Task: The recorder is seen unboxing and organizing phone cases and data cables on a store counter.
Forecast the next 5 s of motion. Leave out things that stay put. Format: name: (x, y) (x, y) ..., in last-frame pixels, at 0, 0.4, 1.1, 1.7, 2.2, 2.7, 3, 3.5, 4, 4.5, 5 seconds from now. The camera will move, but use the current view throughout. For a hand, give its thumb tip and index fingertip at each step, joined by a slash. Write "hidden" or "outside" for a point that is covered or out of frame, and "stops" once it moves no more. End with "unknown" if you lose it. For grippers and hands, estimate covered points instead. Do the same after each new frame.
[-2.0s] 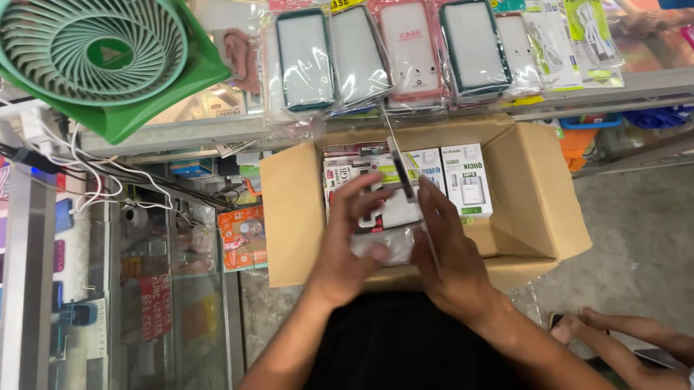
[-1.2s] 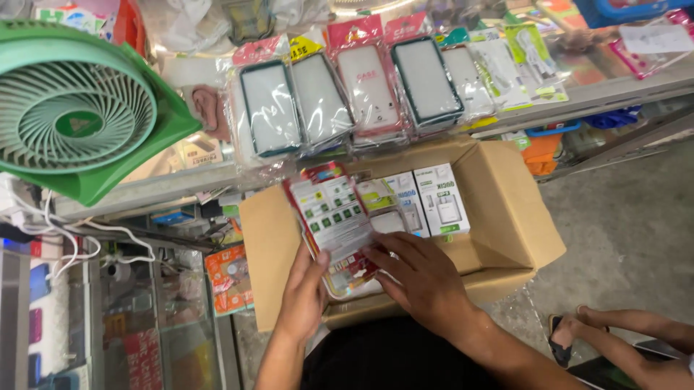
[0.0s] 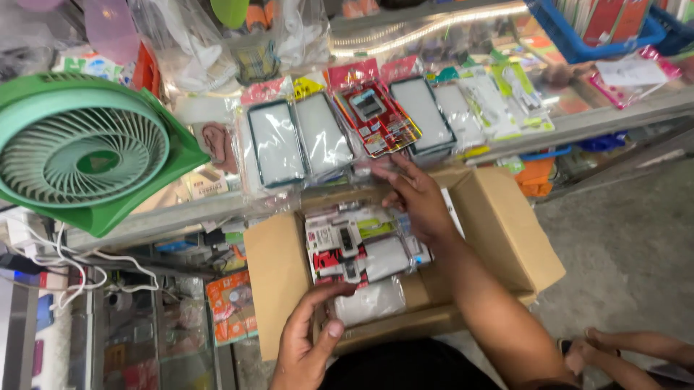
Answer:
8GB flash drive pack: (336, 241) (336, 241) (352, 248) (355, 265) (386, 217) (415, 106) (415, 109) (419, 105) stops
4GB flash drive pack: (340, 269) (340, 269) (340, 269) (340, 269) (340, 269) (340, 269) (340, 269) (340, 269) (340, 269) (364, 264) (361, 140)
left hand: (339, 322)/(342, 288) (325, 316)/(327, 284) (337, 294)/(328, 267) (336, 284)/(342, 280) (351, 293)/(365, 278) (321, 299)/(337, 286) (322, 298)/(336, 284) (307, 293)/(321, 279) (306, 294)/(318, 280) stops
right hand: (394, 177)/(391, 156) (381, 268)/(379, 238) (394, 251)/(384, 251) (407, 263)/(371, 260) (409, 258)/(397, 221) (431, 129)/(417, 111) (432, 133)/(416, 116) (421, 156)/(414, 129) (363, 299)/(354, 244) (384, 293)/(372, 241) (386, 171)/(373, 109)

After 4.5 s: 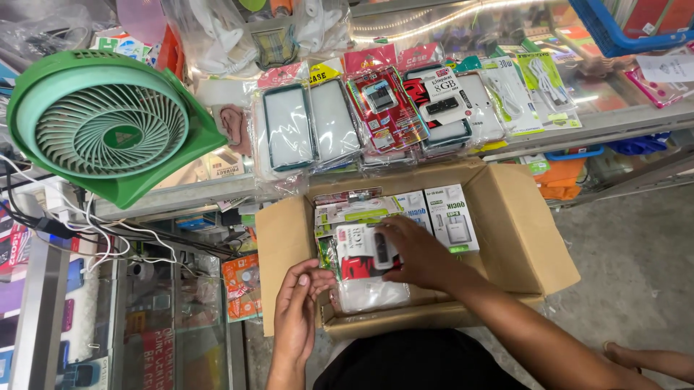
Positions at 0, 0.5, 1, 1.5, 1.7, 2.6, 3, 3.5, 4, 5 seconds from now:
4GB flash drive pack: (367, 250) (369, 126) (340, 113) stops
purple glitter phone case: (376, 249) (376, 249) (376, 249) (376, 249) (365, 254) (540, 245) (572, 256) (621, 227) (498, 97) (482, 96)
left hand: (305, 276)/(318, 262) (307, 274)/(319, 262) (293, 286)/(304, 272) (295, 283)/(306, 270) (306, 283)/(318, 271) (455, 260)/(453, 243) (483, 271)/(473, 250) (496, 273)/(486, 245) (441, 287)/(441, 271) (374, 289)/(376, 276)
right hand: (388, 282)/(379, 230) (395, 160)/(385, 96) (369, 138)/(351, 85) (382, 240)/(378, 210) (399, 279)/(375, 238) (513, 255)/(479, 252) (559, 271)/(514, 273) (582, 239)/(541, 204) (477, 112)/(503, 81) (422, 246)/(422, 216)

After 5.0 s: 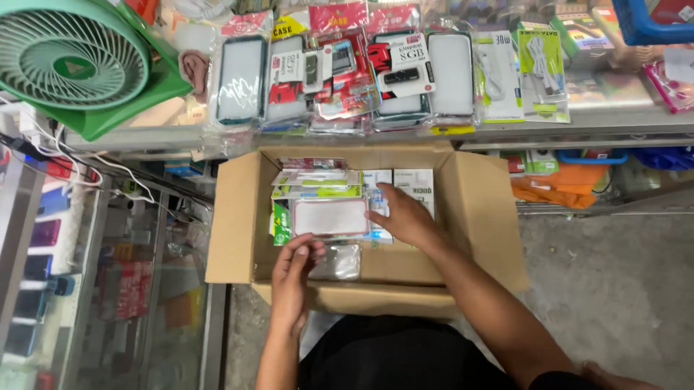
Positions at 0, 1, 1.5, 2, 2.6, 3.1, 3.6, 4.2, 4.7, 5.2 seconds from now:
pink-edged phone case in green-topped bag: (327, 218) (315, 220) (285, 221) (283, 228) (354, 97) (363, 44) outside (333, 21) outside (293, 45)
left hand: (301, 249)/(309, 238) (320, 258)/(325, 242) (276, 212)/(278, 190) (270, 221)/(273, 199) (276, 232)/(286, 206) (269, 236)/(281, 220) (259, 237)/(270, 222) (252, 240)/(265, 224) (250, 243)/(261, 225) (253, 246)/(263, 229)
right hand: (368, 219)/(378, 190) (353, 255)/(371, 218) (329, 285)/(320, 265) (331, 254)/(311, 246) (414, 139)/(415, 137) (400, 59)/(408, 40) outside (356, 61)/(356, 60) (364, 40)/(351, 14) (322, 59)/(331, 44)

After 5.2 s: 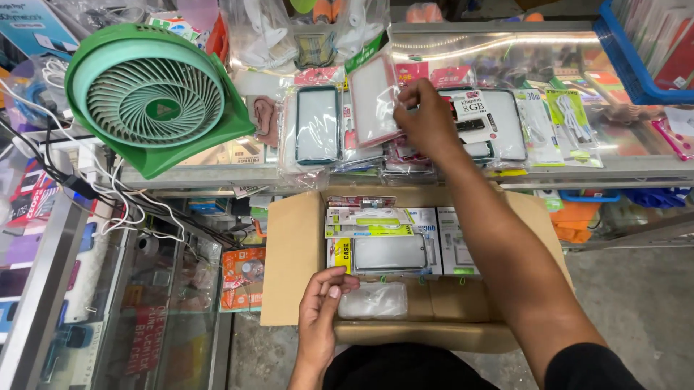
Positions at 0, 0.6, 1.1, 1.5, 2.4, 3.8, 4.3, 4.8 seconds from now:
dark-edged phone case in yellow-topped bag: (385, 252) (385, 252) (382, 250) (424, 297) (416, 192) (431, 112) stops
left hand: (338, 287)/(345, 270) (319, 287)/(326, 269) (327, 267)/(320, 251) (367, 282)/(361, 256) (347, 274)/(349, 248) (336, 272)/(340, 255) (333, 272)/(338, 255) (328, 271)/(332, 254)
right hand: (398, 110)/(407, 97) (420, 136)/(421, 125) (402, 272)/(407, 232) (446, 281)/(429, 275) (458, 243)/(452, 226) (447, 164)/(452, 134) (443, 164)/(451, 135) (445, 203)/(441, 199)

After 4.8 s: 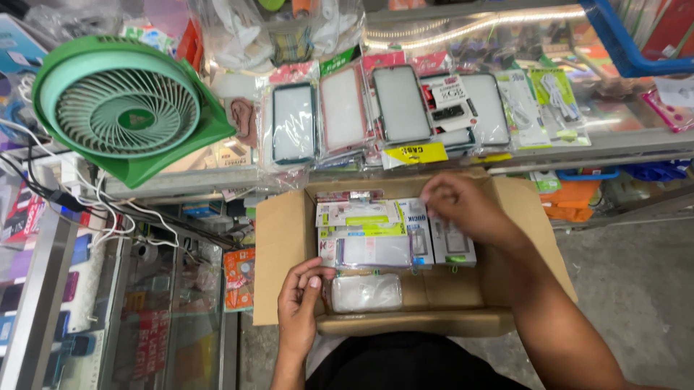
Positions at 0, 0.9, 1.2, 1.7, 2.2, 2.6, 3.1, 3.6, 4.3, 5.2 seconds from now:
purple-edged phone case in bag: (373, 251) (372, 281) (394, 277) (366, 234) (406, 99) stops
white and lime 30W cable package: (359, 214) (359, 214) (359, 214) (359, 214) (359, 214) (359, 214) (357, 223) (345, 265) (383, 298) (403, 306)
coiled white cable: hidden hidden hidden hidden hidden hidden hidden hidden (388, 293) (437, 255)
left hand: (316, 280)/(319, 263) (356, 298)/(365, 303) (388, 313)/(364, 302) (347, 268)/(346, 245) (343, 278)/(350, 259) (331, 278)/(335, 260) (337, 277)/(342, 262) (333, 261)/(320, 240) (364, 257)/(397, 251) (398, 264)/(434, 264)
right hand: (428, 201)/(425, 197) (407, 276)/(399, 264) (440, 271)/(437, 264) (420, 270)/(411, 252) (424, 124)/(433, 104) (436, 161)/(438, 160) (389, 235)/(383, 215) (389, 305)/(387, 287) (382, 307)/(384, 262) (459, 217)/(462, 208)

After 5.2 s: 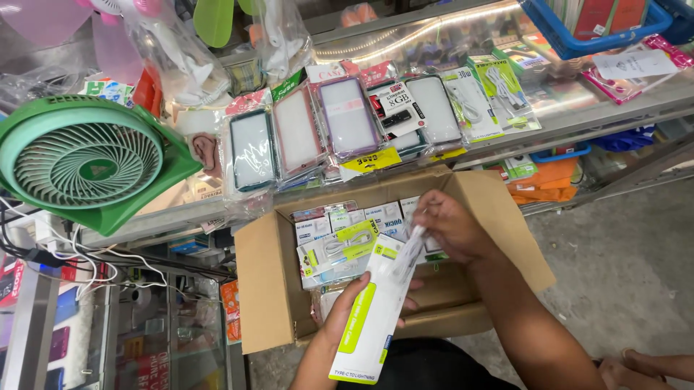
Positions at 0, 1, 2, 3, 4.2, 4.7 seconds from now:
white and lime 30W cable package: (369, 311) (339, 303) (332, 315) (329, 312) (554, 93) (535, 99)
coiled white cable: (407, 256) (361, 304) (376, 258) (344, 298) (556, 95) (539, 98)
left hand: (364, 271)/(403, 266) (353, 310)/(345, 257) (307, 296)/(330, 255) (310, 298)/(327, 260) unknown
right hand: (422, 216)/(425, 206) (365, 329)/(363, 290) (392, 250)/(372, 235) (345, 311)/(351, 296) (558, 91)/(581, 79) (541, 90)/(556, 83)

